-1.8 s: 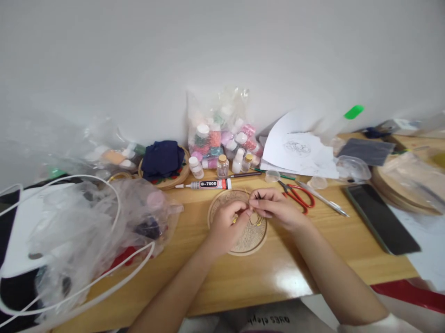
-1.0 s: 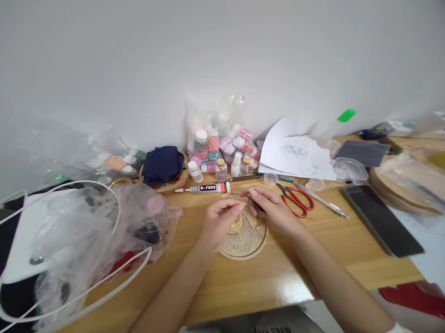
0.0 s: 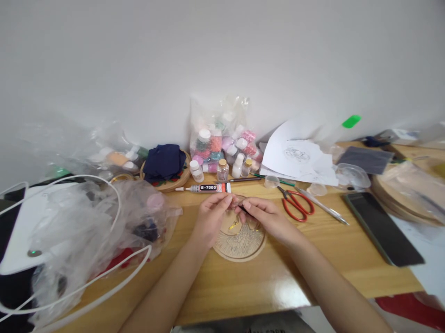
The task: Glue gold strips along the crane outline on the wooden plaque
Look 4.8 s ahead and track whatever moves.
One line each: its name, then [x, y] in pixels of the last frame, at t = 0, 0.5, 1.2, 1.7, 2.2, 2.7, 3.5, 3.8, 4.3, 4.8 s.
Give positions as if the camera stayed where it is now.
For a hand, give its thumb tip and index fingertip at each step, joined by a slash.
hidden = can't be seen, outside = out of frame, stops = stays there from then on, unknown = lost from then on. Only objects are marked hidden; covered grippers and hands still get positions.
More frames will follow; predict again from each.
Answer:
black tweezers: [244, 208] [243, 210] [251, 212] [244, 211] [245, 212] [252, 214] [253, 213] [254, 214] [255, 211] [258, 208]
left hand: [234, 197]/[234, 198] [236, 198]/[233, 203] [233, 196]/[232, 203] [233, 198]/[233, 204] [234, 199]/[234, 204] [232, 198]/[233, 206] [239, 201]/[235, 209] [239, 202]/[236, 209] [239, 201]/[237, 204] [236, 200]/[234, 200]
right hand: [243, 202]/[238, 215] [241, 204]/[238, 216] [238, 210]/[242, 224] [241, 208]/[239, 221] [239, 210]/[243, 224] [238, 213]/[237, 221] [239, 213]/[239, 222] [238, 212]/[240, 224] [240, 209]/[240, 220] [243, 205]/[244, 219]

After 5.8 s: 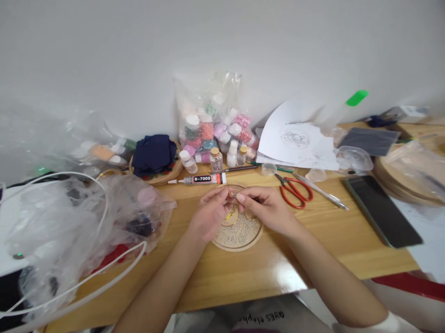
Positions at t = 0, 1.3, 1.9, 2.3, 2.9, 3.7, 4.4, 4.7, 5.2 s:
thin gold strip: [230, 215] [230, 215] [230, 216] [230, 215] [230, 215] [231, 215] [246, 214] stops
left hand: [232, 191]/[233, 194] [232, 192]/[233, 196] [232, 192]/[233, 195] [231, 192]/[232, 194] [232, 191]/[231, 193] [234, 193]/[231, 192] [240, 205]/[238, 212] [239, 205]/[239, 213] [247, 206]/[246, 216]
right hand: [236, 197]/[240, 212] [236, 197]/[241, 214] [236, 198]/[240, 213] [236, 198]/[240, 213] [236, 197]/[238, 211] [237, 197]/[242, 212] [236, 196]/[239, 200] [240, 195]/[245, 203] [242, 193]/[248, 200]

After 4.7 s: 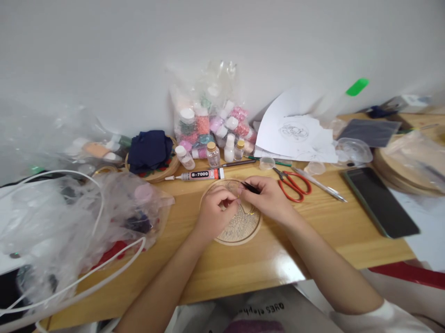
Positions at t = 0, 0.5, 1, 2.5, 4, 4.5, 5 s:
black tweezers: [251, 188] [253, 185] [253, 184] [274, 187] [276, 198] [276, 202] [275, 203]
left hand: [237, 200]/[237, 208] [245, 200]/[244, 210] [249, 204]/[247, 213] [237, 198]/[240, 202] [232, 194]/[233, 199] stops
right hand: [237, 190]/[243, 197] [239, 188]/[246, 195] [239, 188]/[246, 197] [259, 194]/[264, 198] [264, 202]/[276, 207] [265, 206]/[275, 211] [262, 206]/[274, 212]

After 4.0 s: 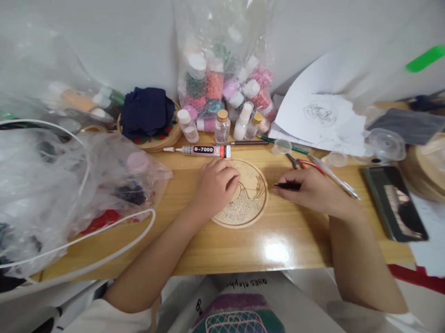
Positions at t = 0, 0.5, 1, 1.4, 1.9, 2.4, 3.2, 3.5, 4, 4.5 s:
left hand: [237, 176]/[238, 181] [237, 176]/[238, 181] [237, 176]/[238, 181] [237, 177]/[238, 181] [237, 183]/[240, 182] [240, 188]/[242, 184] stops

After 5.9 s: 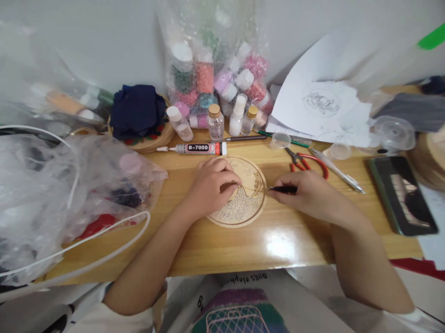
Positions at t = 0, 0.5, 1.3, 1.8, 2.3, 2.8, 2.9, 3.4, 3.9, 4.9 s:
left hand: [236, 183]/[241, 187] [236, 183]/[241, 188] [237, 184]/[240, 187] [237, 186]/[241, 188] [238, 186]/[241, 188] [238, 186]/[241, 189] [238, 185]/[241, 189] [239, 186]/[240, 192] [234, 184]/[234, 193] [235, 191]/[238, 196]

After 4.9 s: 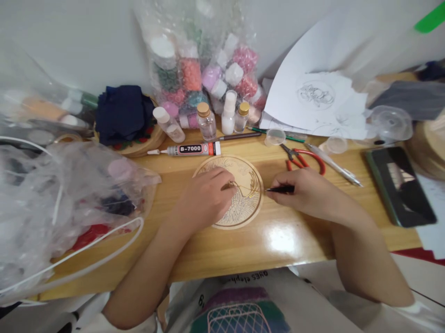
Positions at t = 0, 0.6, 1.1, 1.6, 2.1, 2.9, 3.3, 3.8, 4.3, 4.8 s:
black tweezers: [281, 190] [281, 190] [285, 188] [280, 188] [279, 187] [279, 187] [279, 186] [278, 187] [281, 184] [296, 183]
thin gold strip: [244, 195] [244, 195] [243, 195] [243, 196] [243, 195] [244, 195] [243, 196] [243, 195] [244, 196] [251, 204]
left hand: [230, 192]/[234, 197] [231, 191]/[234, 196] [230, 183]/[237, 189] [234, 188]/[238, 191] [233, 188]/[238, 192] [236, 187]/[238, 193] [235, 185]/[238, 191] [235, 186]/[239, 192] [233, 190]/[240, 190] [243, 182]/[248, 180]

